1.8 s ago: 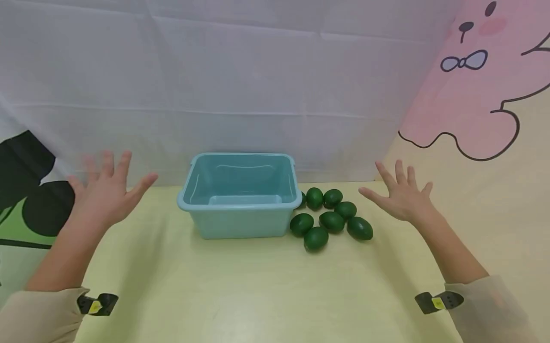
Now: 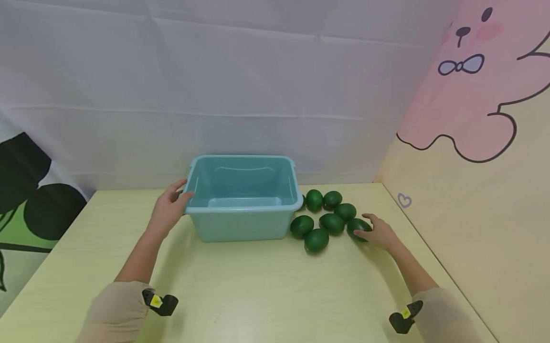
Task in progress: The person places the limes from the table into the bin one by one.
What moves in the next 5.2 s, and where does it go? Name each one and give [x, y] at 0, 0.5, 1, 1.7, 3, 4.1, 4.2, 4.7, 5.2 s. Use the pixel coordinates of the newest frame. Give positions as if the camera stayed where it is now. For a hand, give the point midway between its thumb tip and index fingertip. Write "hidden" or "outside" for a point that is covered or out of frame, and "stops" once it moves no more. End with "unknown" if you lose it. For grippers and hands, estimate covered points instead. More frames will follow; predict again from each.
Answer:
green lime: [358, 229] [360, 227] [364, 215] [352, 200] [321, 178] [291, 177] [289, 178] [275, 183] [266, 187]
right hand: [350, 222] [349, 221] [352, 209] [340, 195] [309, 175] [279, 173] [277, 174] [263, 178] [254, 183]

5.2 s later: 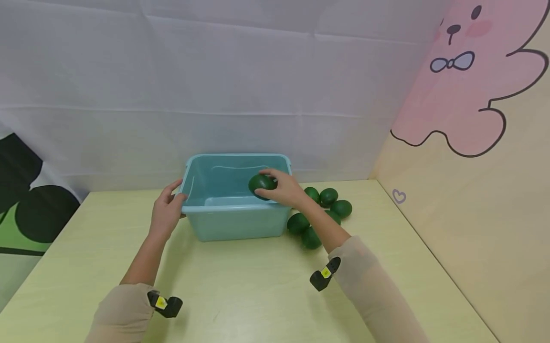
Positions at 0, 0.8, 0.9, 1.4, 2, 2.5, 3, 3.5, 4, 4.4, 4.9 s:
right hand: [250, 182] [248, 185] [248, 185] [252, 182] [267, 175] [283, 173] [300, 176] [318, 183] [330, 190] [334, 198] [335, 203]

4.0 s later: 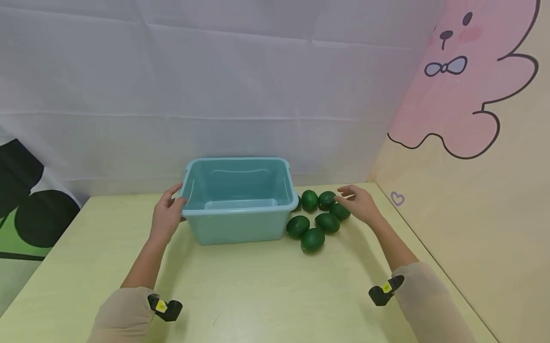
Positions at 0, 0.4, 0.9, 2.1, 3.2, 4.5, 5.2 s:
green lime: [339, 212] [339, 212] [342, 213] [345, 212] [349, 205] [340, 190] [334, 186]
right hand: [328, 194] [333, 201] [335, 206] [335, 208] [341, 201] [330, 188] [324, 184]

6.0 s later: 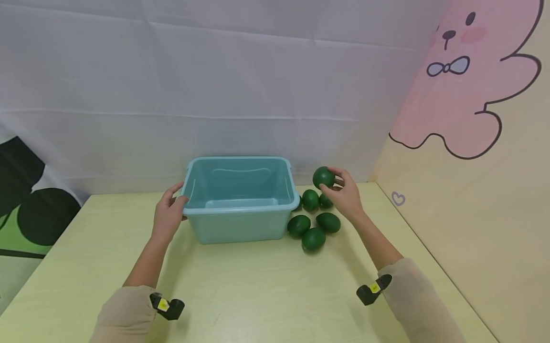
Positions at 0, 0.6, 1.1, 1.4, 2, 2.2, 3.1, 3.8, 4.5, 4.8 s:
green lime: [324, 178] [319, 176] [312, 173] [307, 171] [298, 169] [294, 169] [277, 171] [264, 174] [252, 191] [246, 199]
right hand: [316, 177] [312, 175] [305, 171] [299, 170] [290, 168] [286, 168] [268, 169] [255, 172] [251, 174] [262, 169]

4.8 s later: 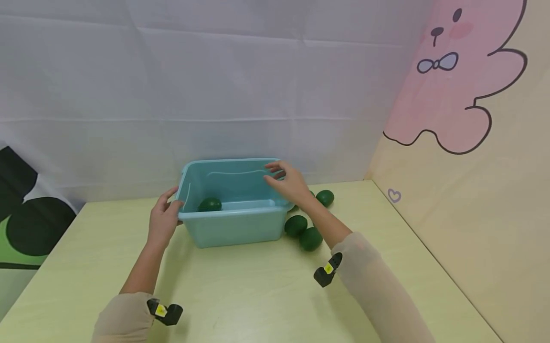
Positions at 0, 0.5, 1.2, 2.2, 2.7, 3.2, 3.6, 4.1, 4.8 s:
green lime: [326, 223] [326, 223] [326, 223] [326, 223] [324, 223] [326, 221] [327, 218] [325, 209] [322, 197]
right hand: [257, 172] [280, 175] [305, 189] [317, 211] [316, 216] [317, 217] [318, 215] [316, 206] [314, 194]

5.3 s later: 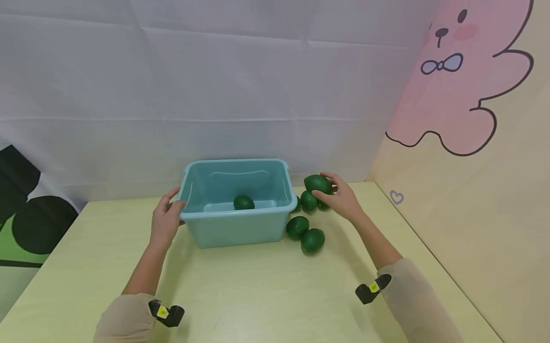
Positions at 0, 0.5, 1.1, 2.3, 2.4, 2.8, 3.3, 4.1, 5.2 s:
green lime: [318, 185] [302, 175] [288, 173] [256, 204] stops
green lime: [313, 241] [313, 241] [313, 241] [313, 241] [313, 241] [313, 241] [313, 241] [315, 241] [320, 194]
right hand: [309, 182] [293, 173] [278, 170] [292, 178] [295, 181] [300, 208] [304, 233] [308, 237] [313, 193]

